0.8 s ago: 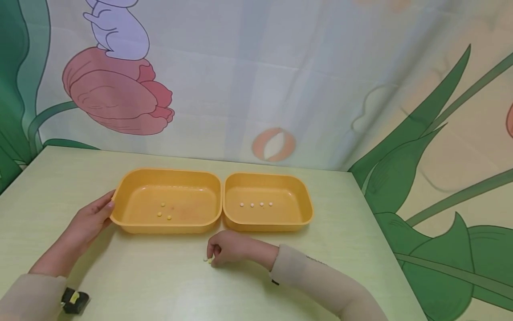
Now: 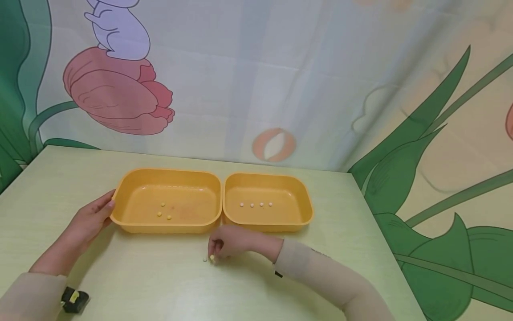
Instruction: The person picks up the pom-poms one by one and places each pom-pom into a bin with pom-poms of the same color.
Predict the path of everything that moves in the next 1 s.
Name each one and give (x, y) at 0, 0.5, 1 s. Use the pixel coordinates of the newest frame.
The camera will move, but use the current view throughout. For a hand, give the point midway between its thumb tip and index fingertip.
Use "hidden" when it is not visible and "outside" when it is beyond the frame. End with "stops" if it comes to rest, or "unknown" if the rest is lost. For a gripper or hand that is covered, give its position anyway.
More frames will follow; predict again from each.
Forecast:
small yellow pom-pom: (212, 257) (202, 233) hidden
right hand: (218, 249) (210, 228) unknown

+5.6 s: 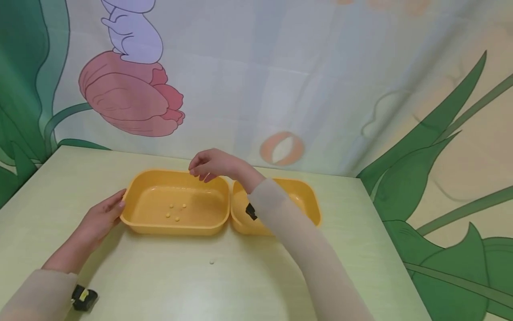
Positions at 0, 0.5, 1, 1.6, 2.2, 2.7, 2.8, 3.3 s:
small white pom-pom: (212, 261) (212, 261) (212, 261) (212, 261) (212, 261) (215, 263) (218, 263) (233, 236)
right hand: (197, 172) (213, 200) (220, 236) (218, 254) (217, 254) (220, 256) (223, 255) (238, 232)

